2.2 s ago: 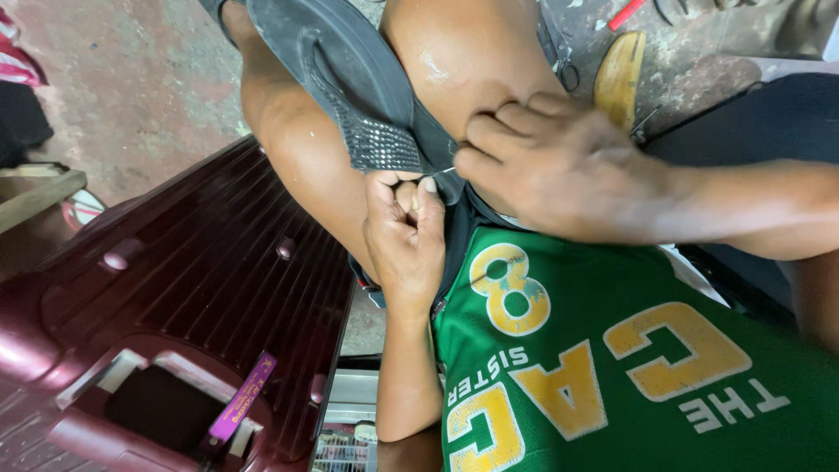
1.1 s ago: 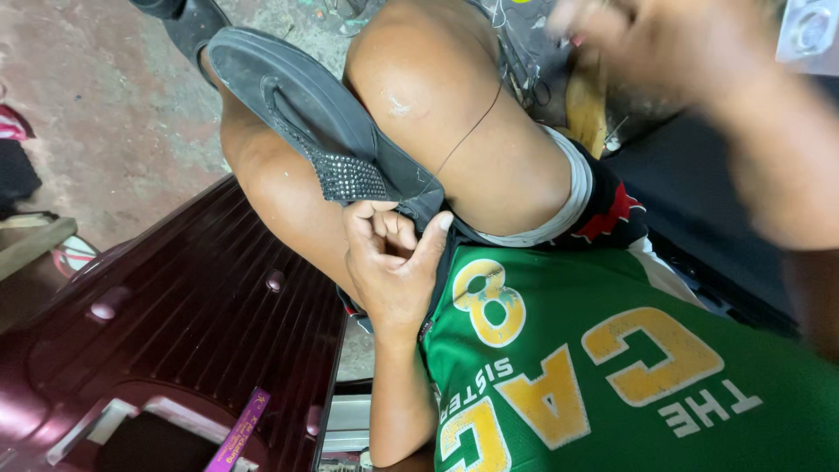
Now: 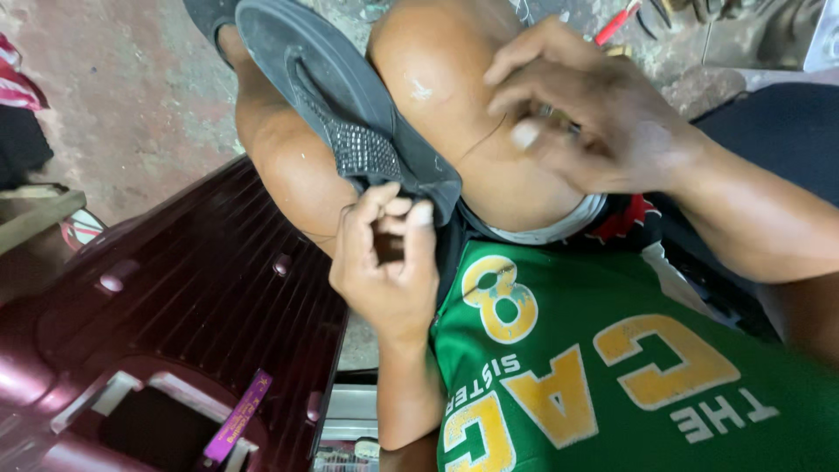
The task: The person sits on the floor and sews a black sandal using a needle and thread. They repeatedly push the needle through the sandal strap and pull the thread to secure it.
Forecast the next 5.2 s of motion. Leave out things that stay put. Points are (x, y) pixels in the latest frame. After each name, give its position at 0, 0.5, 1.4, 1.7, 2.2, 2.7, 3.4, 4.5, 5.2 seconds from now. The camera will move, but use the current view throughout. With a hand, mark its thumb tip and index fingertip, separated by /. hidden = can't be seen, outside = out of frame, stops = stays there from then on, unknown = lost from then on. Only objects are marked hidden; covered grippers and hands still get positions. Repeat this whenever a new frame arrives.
black studded sandal: (349, 111) (351, 131) (346, 131) (348, 133) (353, 121) (355, 123) (361, 136) (374, 130) (369, 132)
sewing awl with yellow handle: (556, 118) (449, 195) (434, 192) (434, 192) (441, 190) (442, 186) hidden (445, 188) (442, 192)
black thread: (477, 142) (524, 103) (513, 101) (513, 101) (516, 96) (292, 220) (298, 227) (415, 201) (510, 98)
left hand: (413, 204)/(393, 195) (386, 204)/(383, 200) (388, 204)/(383, 206) (394, 202)/(385, 202) (435, 204)/(398, 197) (433, 208)/(400, 196) (429, 210)/(393, 188) (397, 211)/(410, 198) (421, 194)/(415, 196)
right hand: (521, 129)/(511, 116) (477, 203)/(449, 184) (473, 205)/(444, 184) (476, 206)/(445, 186) (480, 201)/(453, 179) (482, 180)/(454, 179) (442, 195)/(456, 186) (471, 189)/(463, 179) (477, 193)/(473, 181)

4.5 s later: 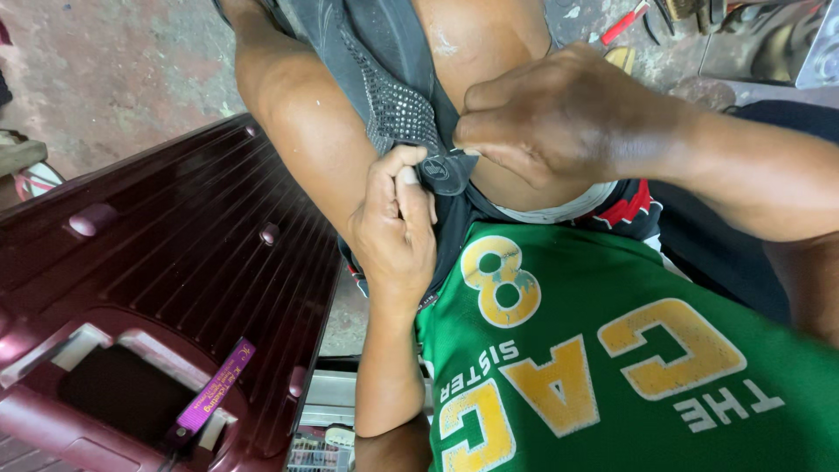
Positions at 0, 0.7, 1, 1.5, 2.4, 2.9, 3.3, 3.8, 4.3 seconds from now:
black studded sandal: (391, 84) (386, 85) (370, 75) (395, 71) (407, 78) (399, 67) (398, 67) (396, 48) (383, 53)
sewing awl with yellow handle: (461, 152) (458, 156) (484, 139) (527, 110) (540, 132) (539, 134) (539, 132) (539, 130) (491, 163)
black thread: (427, 165) (540, 57) (519, 83) (491, 118) (500, 126) (507, 132) (492, 138) (474, 145) (473, 173)
left hand: (408, 174)/(422, 163) (434, 158)/(429, 159) (420, 173)/(420, 169) (474, 170)/(451, 153) (477, 177)/(476, 169) (485, 156)/(474, 145) (470, 166)/(464, 166) (438, 191)/(421, 166) (489, 165)/(457, 115)
right hand: (489, 155)/(482, 142) (494, 160)/(492, 145) (482, 152)/(519, 105) (524, 132)/(569, 104) (529, 157)/(544, 119) (522, 161)/(545, 128) (513, 194)/(506, 137) (517, 159)/(523, 146) (490, 176)/(485, 159)

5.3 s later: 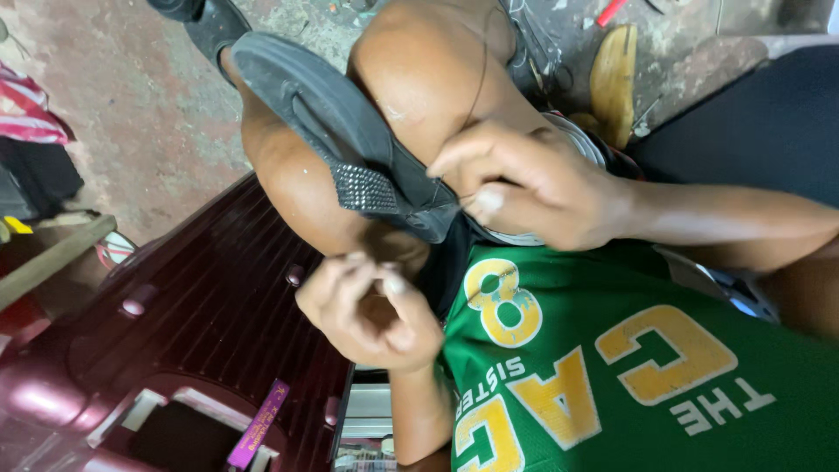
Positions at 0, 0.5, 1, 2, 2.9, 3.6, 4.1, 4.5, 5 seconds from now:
black studded sandal: (346, 138) (347, 129) (349, 127) (349, 134) (363, 145) (350, 146) (337, 159) stops
sewing awl with yellow handle: (463, 201) (466, 193) (460, 194) (470, 181) (492, 166) (522, 175) (559, 156) (417, 222) (418, 216)
black thread: (475, 98) (486, 95) (470, 97) (485, 93) (496, 90) (467, 148) (477, 127) stops
left hand: (393, 250)/(370, 236) (358, 247)/(359, 278) (408, 219)/(379, 209) (375, 233)/(377, 228) (422, 225)/(392, 269) (418, 223)/(381, 223) (365, 233)/(366, 233) (372, 233)/(372, 230) (379, 230)/(377, 229)
right hand: (474, 202)/(441, 169) (433, 230)/(419, 168) (444, 237)/(416, 138) (469, 204)/(484, 182) (451, 191)/(480, 187) (507, 142)/(467, 166) (509, 169)/(488, 139) (459, 224)/(424, 210) (461, 222)/(427, 206)

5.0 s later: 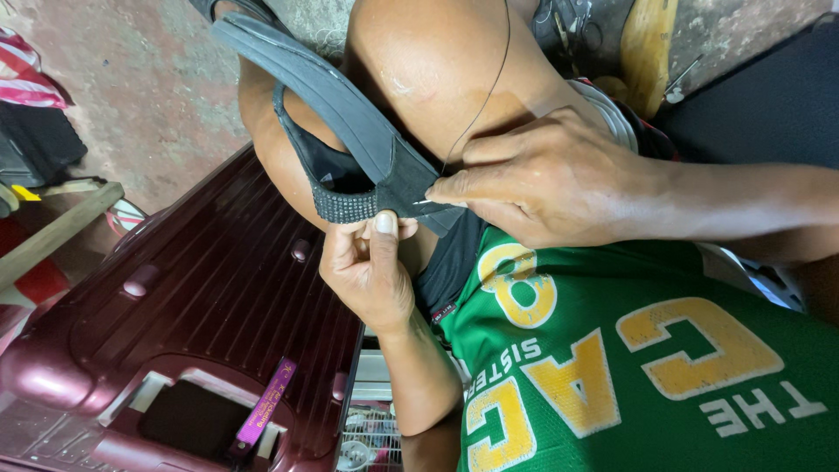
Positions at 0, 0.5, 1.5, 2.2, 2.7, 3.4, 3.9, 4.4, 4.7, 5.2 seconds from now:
black studded sandal: (341, 138) (351, 134) (359, 134) (386, 151) (398, 143) (404, 136) (384, 129) (372, 128) (371, 124) (378, 144)
sewing awl with yellow handle: (426, 202) (438, 201) (435, 201) (489, 152) (508, 140) (522, 140) (455, 189) (446, 191) (465, 172) (499, 138)
black thread: (489, 94) (490, 99) (494, 90) (374, 267) hidden hidden (519, 58) (501, 74) (517, 68) (479, 170)
left hand: (384, 215)/(382, 213) (422, 219)/(395, 214) (419, 219)/(384, 217) (340, 272)/(312, 279) (424, 250)/(391, 242) (445, 239)/(390, 211) (389, 241)/(397, 225) (425, 204)/(419, 198) (428, 204)/(425, 205) (412, 236)/(398, 224)
right hand: (472, 208)/(436, 191) (486, 210)/(449, 189) (467, 194)/(442, 186) (470, 185)/(470, 178) (486, 171)/(472, 164) (485, 176)/(493, 162) (477, 192)/(463, 181) (469, 190)/(458, 179) (486, 203)/(484, 191) (512, 157)/(553, 116)

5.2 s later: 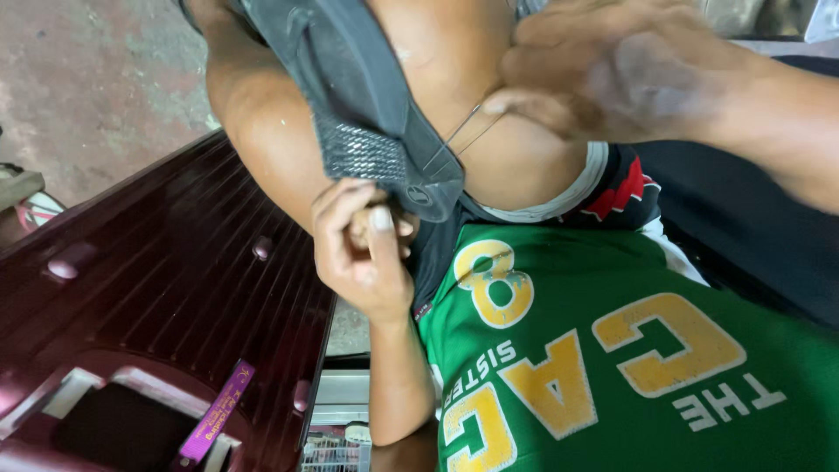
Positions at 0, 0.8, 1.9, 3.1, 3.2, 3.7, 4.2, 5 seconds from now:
black studded sandal: (361, 105) (362, 89) (377, 110) (376, 100) (371, 103) (365, 94) (365, 96) (364, 107)
sewing awl with yellow handle: (480, 106) (491, 138) hidden (564, 141) (559, 143) (488, 158) (479, 169) (564, 90)
black thread: (459, 138) (478, 137) hidden (519, 82) (502, 93) (364, 209) (501, 73) (497, 129)
left hand: (388, 203)/(375, 189) (493, 165)/(468, 159) (498, 187)/(466, 153) (422, 232)/(404, 218) (414, 203)/(394, 196) (315, 233)/(318, 242) (422, 181)/(400, 178) (414, 192)/(400, 189)
right hand: (492, 124)/(531, 88) (502, 148)/(541, 112) (514, 186)/(497, 158) (549, 153)/(511, 114) (541, 172)/(508, 117) (444, 197)/(433, 106) (470, 210)/(449, 83) (521, 122)/(533, 127)

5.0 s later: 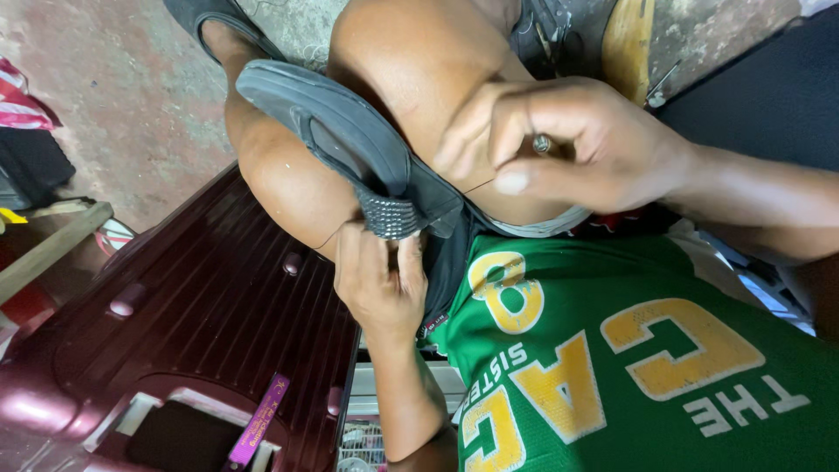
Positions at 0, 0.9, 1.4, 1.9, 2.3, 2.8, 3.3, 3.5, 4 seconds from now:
black studded sandal: (357, 151) (363, 155) (340, 172) (343, 169) (339, 164) (342, 162) (356, 156) (352, 153) (343, 145)
sewing awl with yellow handle: (541, 144) (496, 170) (592, 88) (440, 220) (422, 218) (426, 211) (427, 206) (419, 204) hidden
black thread: (477, 186) (500, 73) (490, 123) (495, 113) (489, 109) (489, 101) (488, 103) (482, 104) (487, 96)
left hand: (413, 227)/(398, 227) (437, 243)/(398, 249) (385, 239)/(374, 229) (391, 234)/(383, 222) (395, 229)/(384, 214) (404, 227)/(395, 221) (416, 217)/(407, 213) (415, 216)/(405, 210) (410, 221)/(405, 222)
right hand: (497, 182)/(515, 179) (434, 185)/(464, 181) (614, 39)/(575, 43) (477, 222)/(448, 206) (473, 227)/(437, 205) (487, 232)/(441, 202) (482, 234)/(444, 195) (477, 243)/(436, 199) (431, 216)/(420, 199)

